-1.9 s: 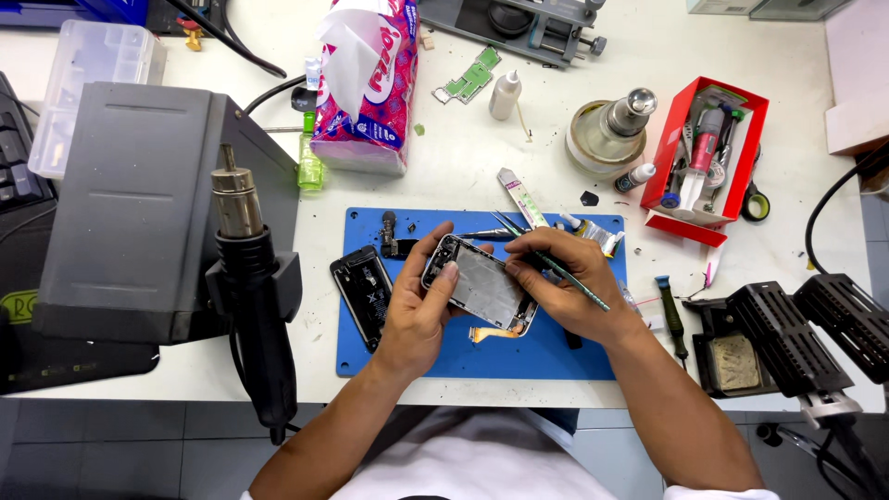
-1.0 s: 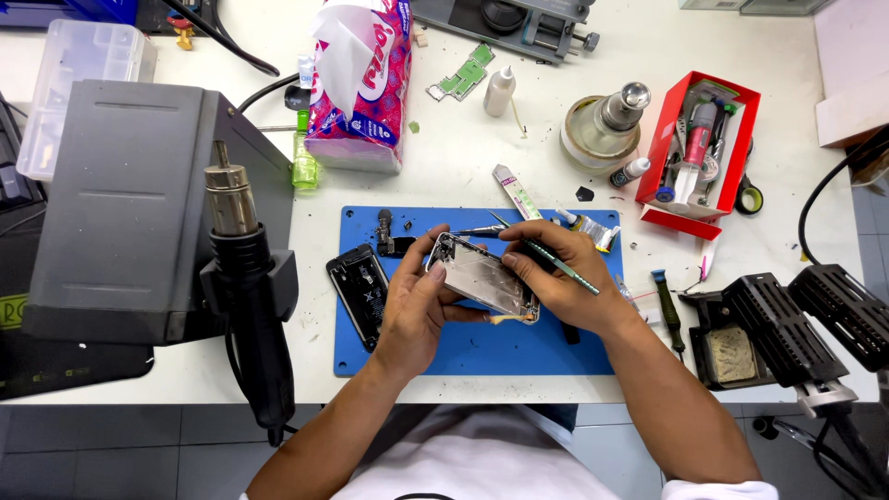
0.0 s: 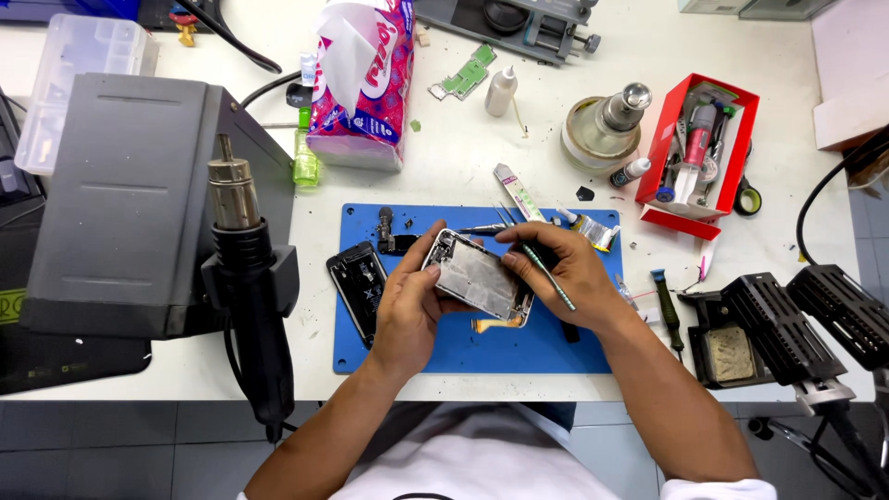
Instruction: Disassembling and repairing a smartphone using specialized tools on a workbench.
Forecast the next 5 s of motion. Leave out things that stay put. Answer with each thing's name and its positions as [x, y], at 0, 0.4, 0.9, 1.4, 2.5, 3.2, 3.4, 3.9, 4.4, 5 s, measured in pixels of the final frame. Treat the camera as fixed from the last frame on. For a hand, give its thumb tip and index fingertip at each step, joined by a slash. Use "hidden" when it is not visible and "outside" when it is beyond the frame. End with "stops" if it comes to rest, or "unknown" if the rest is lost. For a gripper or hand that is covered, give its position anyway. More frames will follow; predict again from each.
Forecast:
opened phone frame with orange flex cable: [479, 278] [459, 261] [459, 262] [459, 262] [401, 313] [419, 287] [432, 290] [462, 319] [425, 312] [408, 295]
green metal tweezers: [540, 265] [560, 242] [560, 243] [564, 244] [480, 312] [500, 318] stops
gold precision screwdriver: hidden hidden hidden hidden [479, 262] [519, 251] [525, 244] [524, 243] [480, 225] [444, 205]
left hand: [433, 268]/[444, 227] [409, 268]/[409, 212] [409, 274]/[407, 215] [410, 273]/[408, 214] [337, 276]/[388, 232] [366, 244]/[418, 209] [389, 251]/[440, 212] [452, 280]/[509, 279] [394, 265]/[467, 256] [366, 247]/[446, 268]
right hand: [506, 254]/[500, 240] [525, 238]/[513, 217] [521, 244]/[516, 216] [521, 249]/[518, 217] [490, 303]/[462, 305] [534, 258]/[533, 250] [544, 242]/[545, 229] [541, 222]/[530, 223] [563, 193]/[553, 211] [485, 223]/[476, 217]

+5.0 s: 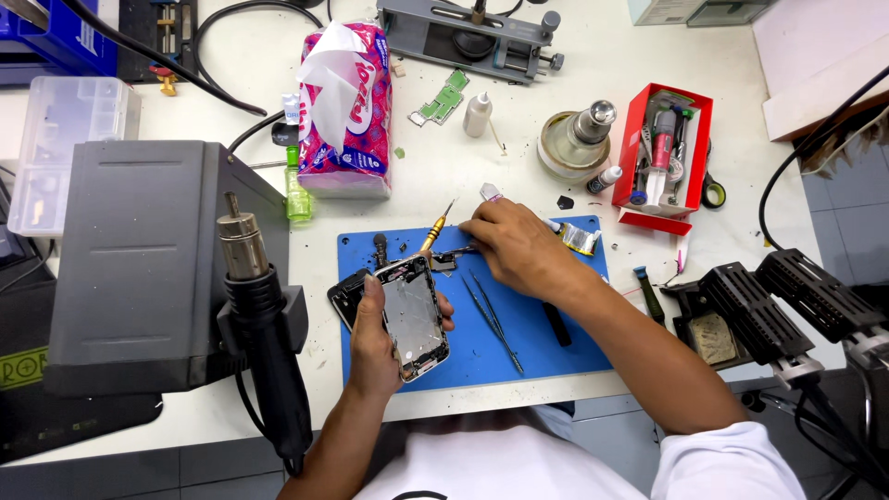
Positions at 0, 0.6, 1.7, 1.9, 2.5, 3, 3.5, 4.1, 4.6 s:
opened phone frame with orange flex cable: [411, 317] [463, 327] [442, 290] [443, 293] [446, 296] [459, 310] stops
gold precision screwdriver: [436, 229] [498, 230] [489, 274] [489, 267] [491, 269] [483, 270] [476, 284] [487, 276] [487, 281]
left hand: [367, 277]/[444, 287] [426, 282]/[500, 290] [384, 251]/[425, 220] [386, 251]/[430, 221] [394, 253]/[439, 223] [417, 259]/[461, 232] [418, 265]/[461, 239] [419, 264]/[469, 236] [422, 268]/[468, 238]
right hand: [475, 239]/[466, 234] [506, 223]/[491, 218] [480, 271]/[464, 257] [484, 267]/[471, 250] [480, 269]/[466, 253] [465, 268]/[459, 253] [474, 269]/[457, 261] [477, 272]/[466, 260] [473, 265]/[465, 261]

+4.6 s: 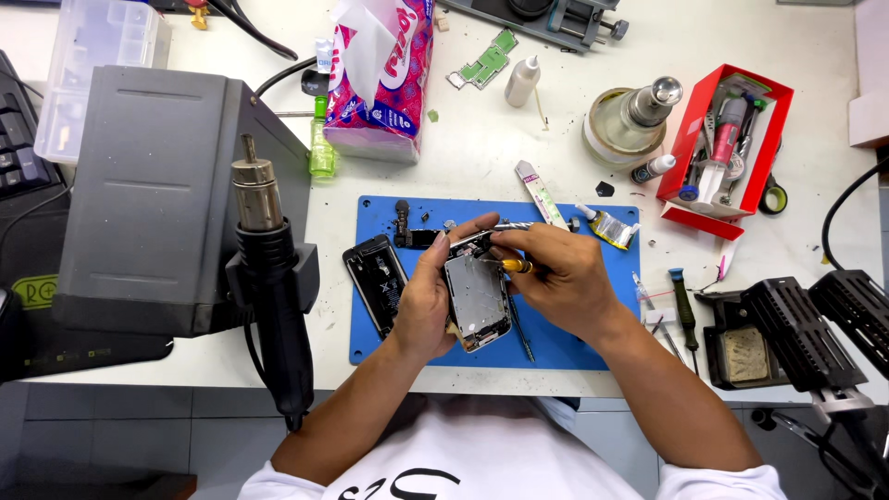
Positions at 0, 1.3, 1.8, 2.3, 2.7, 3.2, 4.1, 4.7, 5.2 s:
opened phone frame with orange flex cable: [476, 290] [454, 283] [451, 278] [471, 274] [474, 277] [480, 281] [488, 278] [440, 283] [439, 289]
gold precision screwdriver: [511, 265] [531, 210] [574, 208] [498, 254] [517, 253] [509, 249] [510, 250] [542, 271] [531, 290]
slim white box with green and pink label: [542, 196] [521, 197] [537, 209] stops
left hand: [444, 242]/[496, 217] [409, 228]/[456, 210] [407, 228]/[454, 206] [433, 250]/[467, 202] [435, 266]/[458, 208] [449, 268]/[468, 212] [474, 261]/[489, 201] [393, 244]/[432, 203] [386, 236]/[440, 210]
right hand: [498, 246]/[491, 241] [525, 206]/[514, 203] [543, 203]/[530, 202] [477, 246]/[470, 223] [485, 246]/[477, 231] [489, 242]/[488, 236] [506, 247]/[495, 235] [543, 269]/[536, 248] [509, 307]/[518, 286]

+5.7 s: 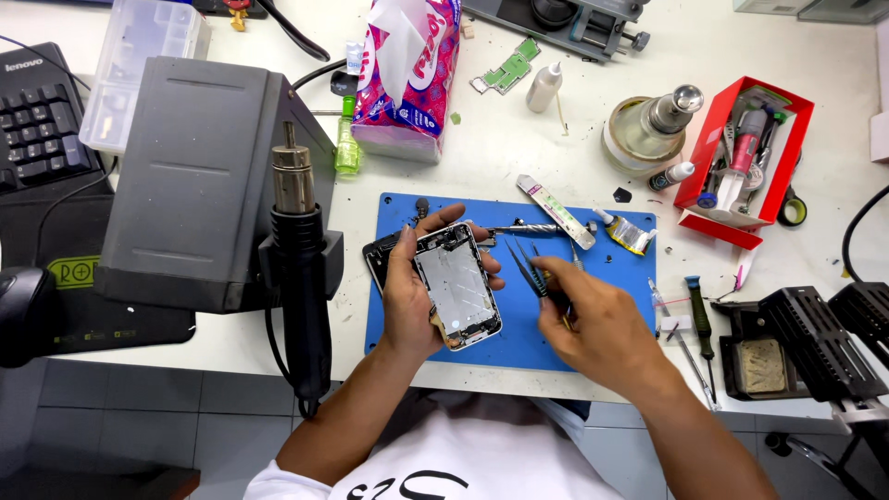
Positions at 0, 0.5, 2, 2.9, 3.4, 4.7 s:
opened phone frame with orange flex cable: [457, 286] [462, 287] [478, 271] [473, 272] [474, 270] [502, 313]
green metal tweezers: [539, 285] [580, 288] [544, 266] [496, 296] [456, 304] [492, 237]
left hand: [409, 230]/[461, 210] [420, 225]/[473, 212] [440, 247]/[468, 225] [437, 244]/[464, 223] [437, 242]/[462, 225] [479, 266]/[500, 254]
right hand: [549, 304]/[536, 265] [554, 298]/[559, 264] [505, 279]/[495, 272] [474, 294]/[464, 289] [473, 306]/[455, 297] [563, 245]/[552, 227]

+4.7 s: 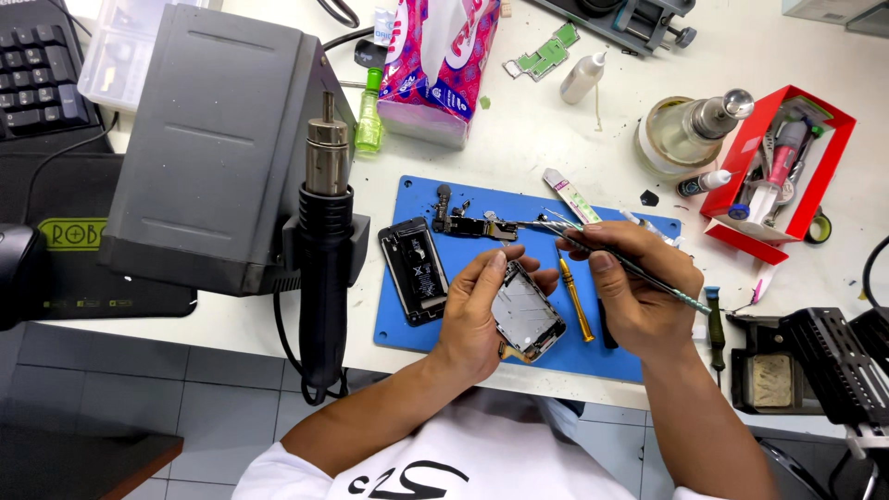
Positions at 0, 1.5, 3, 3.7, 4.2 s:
opened phone frame with orange flex cable: [521, 311] [495, 316] [509, 248] [514, 241] [513, 238]
green metal tweezers: [621, 261] [472, 204] [574, 246] [591, 235] [601, 231]
left hand: [501, 262]/[523, 250] [452, 257]/[495, 259] [455, 206]/[482, 175] [456, 208]/[479, 177] [451, 213]/[470, 182]
right hand: [599, 249]/[588, 229] [455, 218]/[445, 215] [526, 300]/[550, 217] [530, 284]/[572, 206] [536, 279]/[584, 204]

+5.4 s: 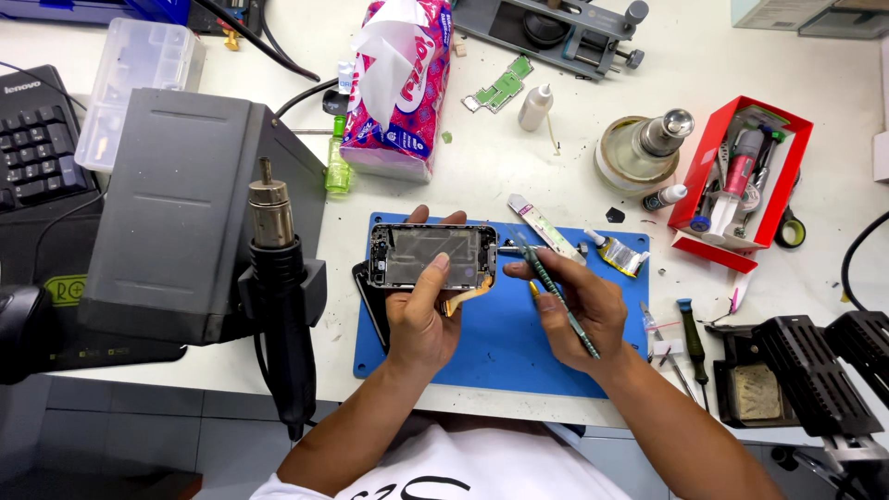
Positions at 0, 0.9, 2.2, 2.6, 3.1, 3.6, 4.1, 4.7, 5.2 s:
opened phone frame with orange flex cable: [432, 258] [435, 263] [444, 273] [438, 270] [439, 271] [440, 271] [440, 269] [456, 264] [518, 287]
green metal tweezers: [556, 294] [555, 288] [547, 310] [539, 311] [541, 312] [543, 311] [576, 295] [571, 276] [618, 253]
left hand: [445, 259]/[421, 210] [448, 263]/[424, 223] [458, 270]/[434, 231] [449, 266]/[428, 230] [450, 268]/[428, 230] [449, 267]/[428, 232] [453, 269]/[433, 220] [462, 284]/[419, 223] [411, 294]/[512, 246]
right hand: [544, 296]/[540, 251] [538, 279]/[528, 266] [516, 287]/[512, 276] [509, 287]/[505, 279] [511, 288]/[507, 280] [517, 287]/[510, 275] [534, 280]/[536, 266] [558, 261]/[537, 240] [568, 235]/[574, 221]

